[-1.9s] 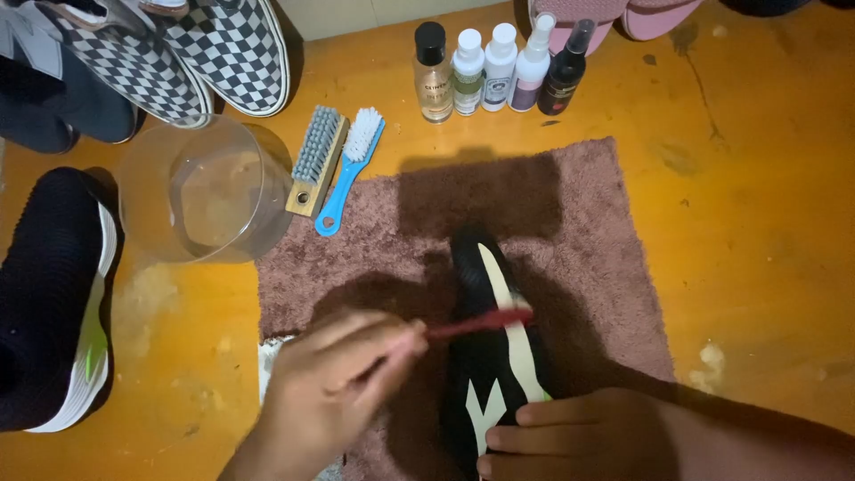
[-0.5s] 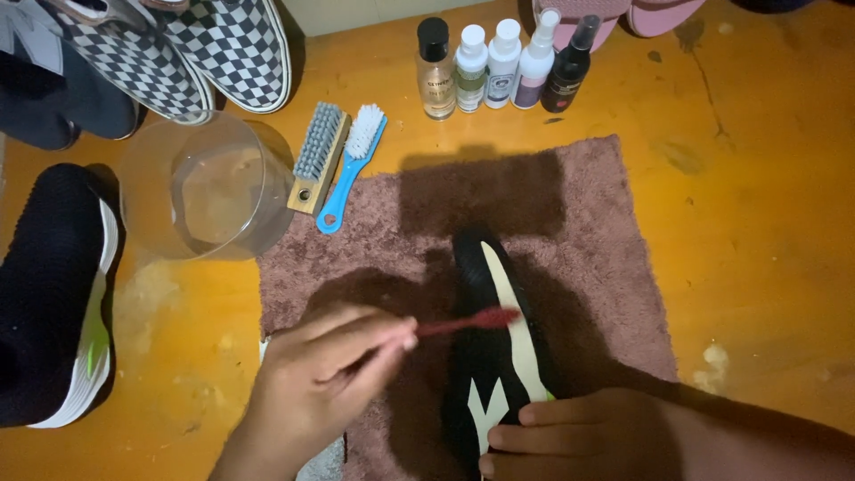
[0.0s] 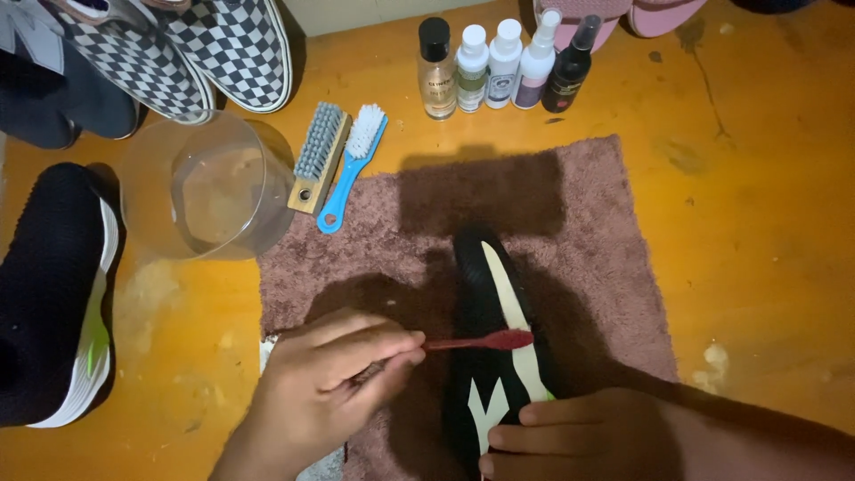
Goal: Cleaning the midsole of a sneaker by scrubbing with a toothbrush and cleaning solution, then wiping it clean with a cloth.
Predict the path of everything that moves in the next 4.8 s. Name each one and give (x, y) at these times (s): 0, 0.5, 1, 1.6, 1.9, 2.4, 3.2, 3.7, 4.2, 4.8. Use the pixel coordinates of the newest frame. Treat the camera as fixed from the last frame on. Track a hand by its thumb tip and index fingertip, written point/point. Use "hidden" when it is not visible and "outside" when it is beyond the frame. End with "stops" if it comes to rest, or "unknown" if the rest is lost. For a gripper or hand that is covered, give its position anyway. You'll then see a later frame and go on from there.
left hand: (416, 357)/(423, 346) (406, 345)/(413, 327) (403, 337)/(412, 319) (410, 349)/(418, 328) (416, 350)/(421, 325) (429, 358)/(433, 342) (410, 336)/(416, 314) (413, 360)/(421, 340) (412, 353)/(419, 340) (413, 353)/(421, 335)

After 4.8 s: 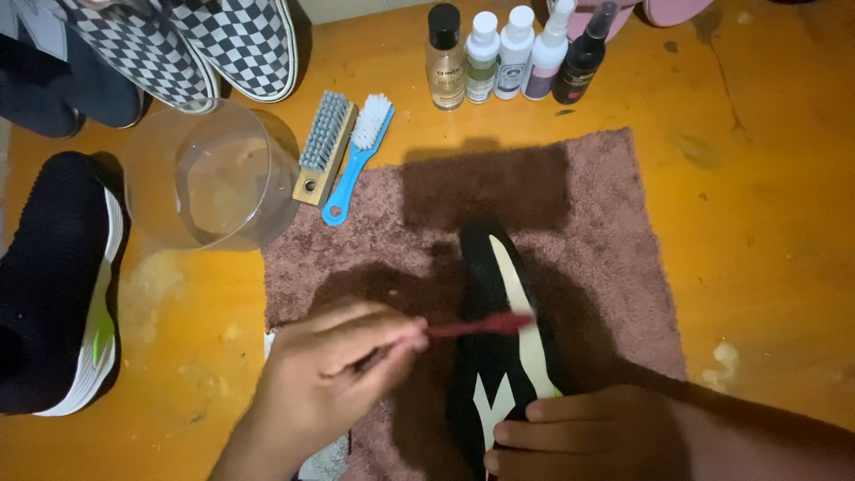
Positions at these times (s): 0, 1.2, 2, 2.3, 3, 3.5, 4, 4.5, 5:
left hand: (419, 348)/(428, 330) (416, 323)/(420, 304) (421, 339)/(428, 329) (429, 349)/(433, 331) (417, 325)/(420, 304) (427, 345)/(430, 322) (416, 335)/(422, 314) (425, 349)/(430, 329) (421, 342)/(426, 320)
right hand: outside/(490, 474) outside/(493, 473) outside/(493, 471) outside/(489, 474) outside/(492, 473) outside/(494, 476) outside/(493, 475) outside/(495, 464) (541, 471)/(495, 459)

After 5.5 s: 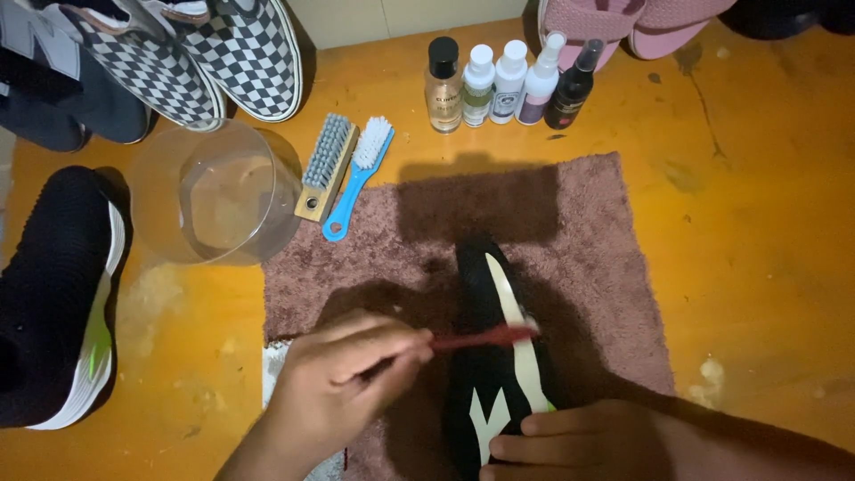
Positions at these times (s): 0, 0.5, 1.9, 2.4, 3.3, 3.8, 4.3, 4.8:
left hand: (424, 355)/(431, 345) (414, 342)/(417, 319) (423, 365)/(432, 342) (415, 352)/(423, 340) (426, 366)/(430, 353) (419, 346)/(425, 322) (421, 356)/(424, 336) (419, 345)/(425, 329)

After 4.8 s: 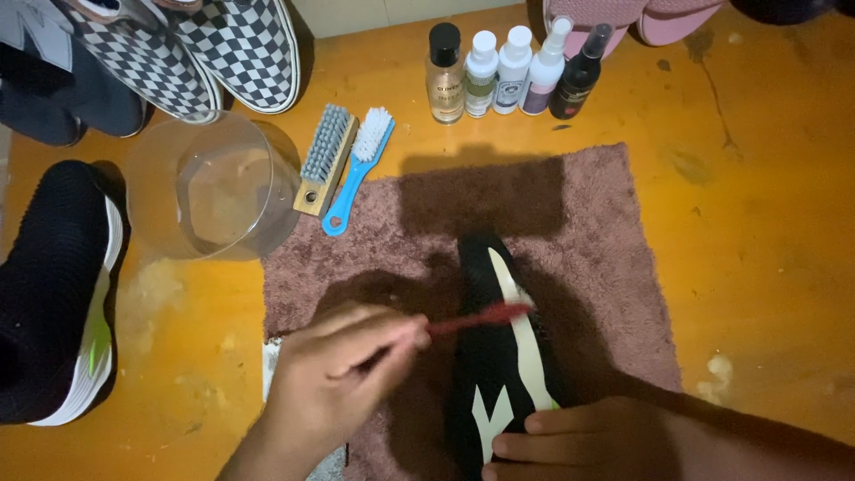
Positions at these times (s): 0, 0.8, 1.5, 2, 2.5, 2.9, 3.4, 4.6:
left hand: (418, 343)/(425, 327) (427, 358)/(431, 346) (422, 358)/(428, 341) (425, 358)/(429, 344) (413, 353)/(421, 333) (406, 335)/(410, 319) (422, 358)/(429, 342) (423, 369)/(430, 357)

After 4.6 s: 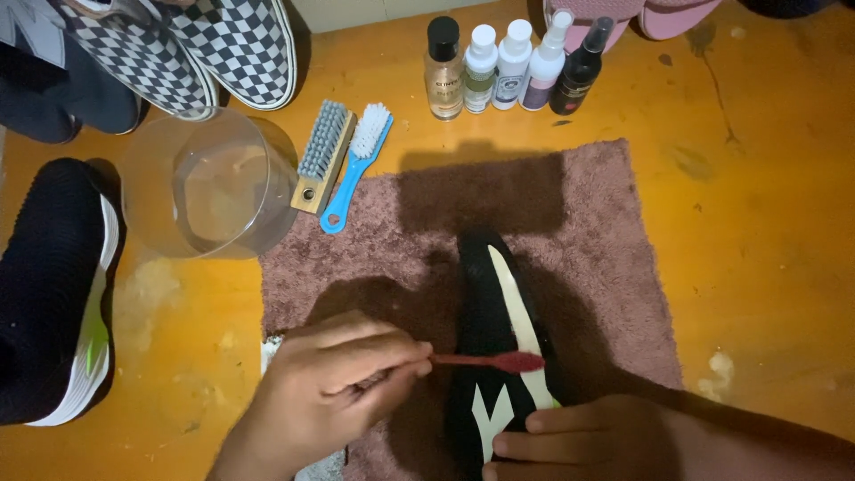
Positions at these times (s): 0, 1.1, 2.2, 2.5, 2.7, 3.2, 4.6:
black sneaker with white midsole: (504, 369) (505, 369) (504, 369) (503, 368) (504, 368) (503, 369) (509, 388)
left hand: (425, 369)/(432, 356) (420, 358)/(426, 335) (434, 360)/(436, 343) (432, 362)/(433, 343) (423, 343)/(426, 322) (440, 365)/(439, 352) (425, 363)/(437, 344)
right hand: outside outside/(495, 479) outside/(493, 479) outside/(492, 479) outside/(494, 476) outside/(493, 477) outside

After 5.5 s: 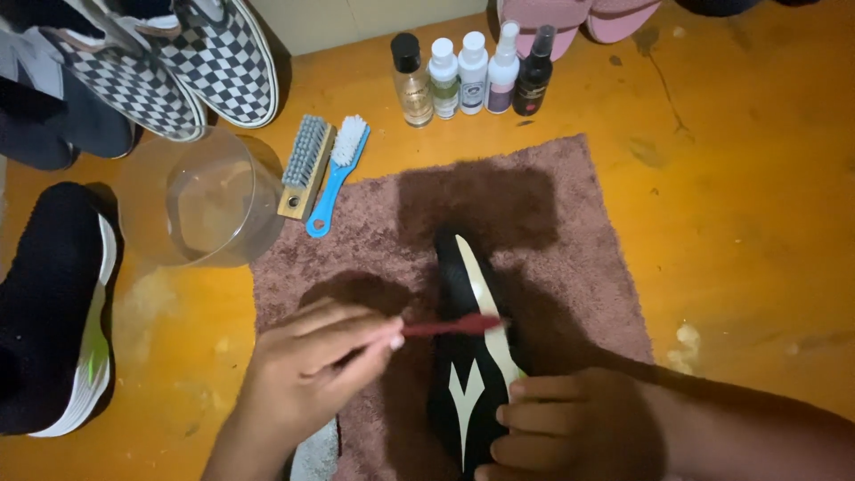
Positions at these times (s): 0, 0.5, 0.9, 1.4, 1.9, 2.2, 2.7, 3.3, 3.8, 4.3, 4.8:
left hand: (396, 349)/(401, 326) (410, 358)/(411, 345) (410, 355)/(410, 327) (412, 358)/(410, 340) (403, 357)/(403, 336) (393, 352)/(397, 327) (397, 351)/(398, 336) (398, 368)/(403, 352) (394, 363)/(400, 349) (419, 366)/(424, 360) (411, 363)/(408, 354)
right hand: (494, 474)/(494, 466) (518, 455)/(494, 452) (525, 452)/(495, 452) (524, 462)/(493, 456) stops

